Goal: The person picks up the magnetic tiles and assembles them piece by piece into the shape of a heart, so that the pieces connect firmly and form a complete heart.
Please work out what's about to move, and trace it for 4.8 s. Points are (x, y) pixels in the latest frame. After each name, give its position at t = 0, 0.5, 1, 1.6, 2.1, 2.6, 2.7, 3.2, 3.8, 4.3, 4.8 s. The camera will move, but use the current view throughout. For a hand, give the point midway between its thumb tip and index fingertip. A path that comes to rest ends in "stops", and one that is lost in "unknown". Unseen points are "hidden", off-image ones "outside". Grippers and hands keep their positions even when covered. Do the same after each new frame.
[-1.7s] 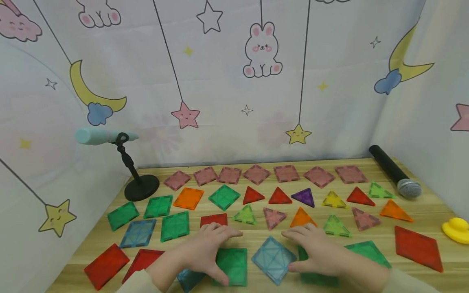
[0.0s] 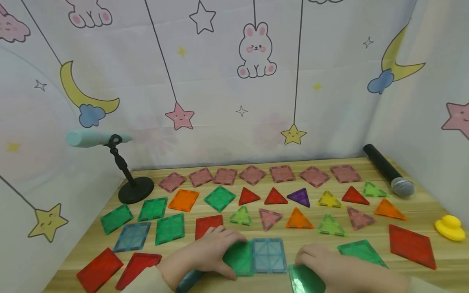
green square magnetic tile: (307, 279) (294, 285) (279, 282) (275, 285) stops
green square magnetic tile: (363, 256) (363, 256) (363, 256) (361, 261) (351, 266) (292, 256) (277, 258) (259, 260) (238, 280) (240, 283) (242, 286)
left hand: (239, 255) (239, 254) (238, 252) (238, 252) (237, 252) (245, 252) (247, 255) (249, 257) (230, 278) (229, 282) (237, 259)
right hand: (295, 280) (282, 286) (275, 274) (327, 254) (334, 262) (282, 251) (272, 254) (256, 255) (239, 277) (257, 274) (260, 270)

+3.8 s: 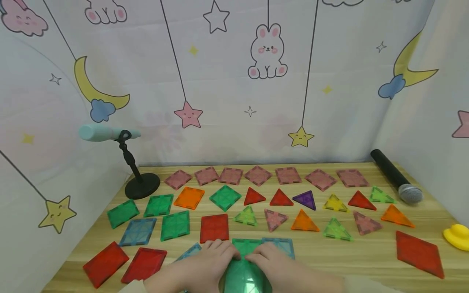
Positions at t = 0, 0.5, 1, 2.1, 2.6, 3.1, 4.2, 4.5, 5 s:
red square magnetic tile: (419, 253) (419, 253) (419, 253) (419, 253) (419, 253) (415, 250) (322, 247) (308, 247) (300, 245)
left hand: (235, 276) (234, 280) (242, 258) (244, 261) (245, 259) (247, 257) (219, 226) (216, 227) (216, 230)
right hand: (244, 276) (262, 274) (265, 270) (275, 264) (306, 249) (397, 246) (310, 242) (300, 238) (290, 237)

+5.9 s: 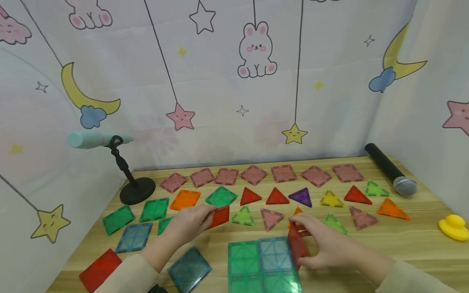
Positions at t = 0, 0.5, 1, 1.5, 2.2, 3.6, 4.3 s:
red square magnetic tile: (218, 216) (259, 223) (272, 228) stops
blue square magnetic tile: (190, 270) (190, 270) (190, 270) (189, 269) (199, 246) (238, 230) (238, 230)
green square magnetic tile: (164, 225) (164, 225) (164, 225) (164, 225) (164, 225) (164, 225) (192, 240)
left hand: (214, 212) (254, 214) (262, 220) (210, 250) (202, 250) (212, 220) (200, 237)

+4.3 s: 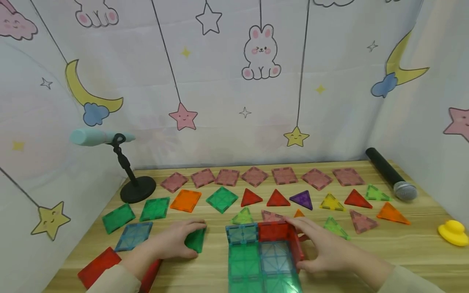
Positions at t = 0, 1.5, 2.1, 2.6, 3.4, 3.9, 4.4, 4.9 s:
green square magnetic tile: (194, 239) (222, 243) stops
blue square magnetic tile: (133, 236) (143, 231) (199, 242) (206, 247) (215, 274) hidden hidden hidden
left hand: (200, 238) (154, 230) (203, 241) (210, 239) (214, 259) (216, 260) (238, 283) (253, 290)

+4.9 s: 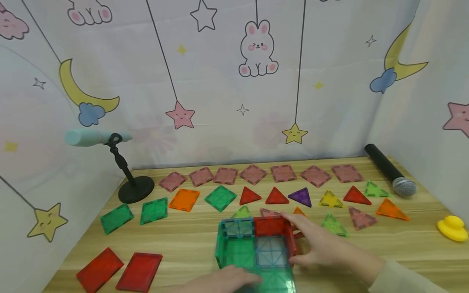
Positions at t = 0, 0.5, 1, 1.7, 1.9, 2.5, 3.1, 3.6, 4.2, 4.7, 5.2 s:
red square magnetic tile: (289, 240) (289, 240) (289, 240) (289, 240) (289, 240) (287, 235) (281, 235) stops
green square magnetic tile: (220, 243) (220, 243) (220, 243) (220, 243) (220, 243) (220, 236) stops
blue square magnetic tile: hidden hidden (225, 275) (213, 276) (214, 277) (213, 266) stops
orange square magnetic tile: (184, 199) (184, 199) (184, 199) (184, 199) (184, 199) (184, 199) (184, 199) (184, 199) (192, 207) (196, 219) (203, 204)
left hand: (253, 289) (255, 291) (232, 271) (216, 274) (215, 276) (215, 258) (212, 263) (198, 218) (192, 209) (195, 217) (202, 205)
right hand: (278, 231) (278, 231) (279, 231) (278, 231) (278, 231) (278, 227) (276, 225) (277, 226) (277, 226) (282, 224) (286, 209)

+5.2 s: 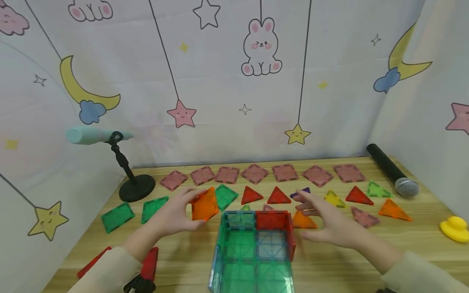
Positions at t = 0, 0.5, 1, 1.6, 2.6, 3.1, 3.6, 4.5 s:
orange square magnetic tile: (205, 204) (255, 221) (298, 254) (301, 270) (298, 268) stops
green square magnetic tile: (225, 196) (225, 196) (225, 196) (225, 196) (223, 197) (201, 218) (204, 214) (237, 207)
left hand: (204, 205) (251, 218) (228, 207) (226, 216) (214, 199) (200, 209) (204, 211) (236, 205)
right hand: (289, 210) (255, 208) (290, 233) (291, 258) (295, 248) (299, 241) (304, 236) (269, 207)

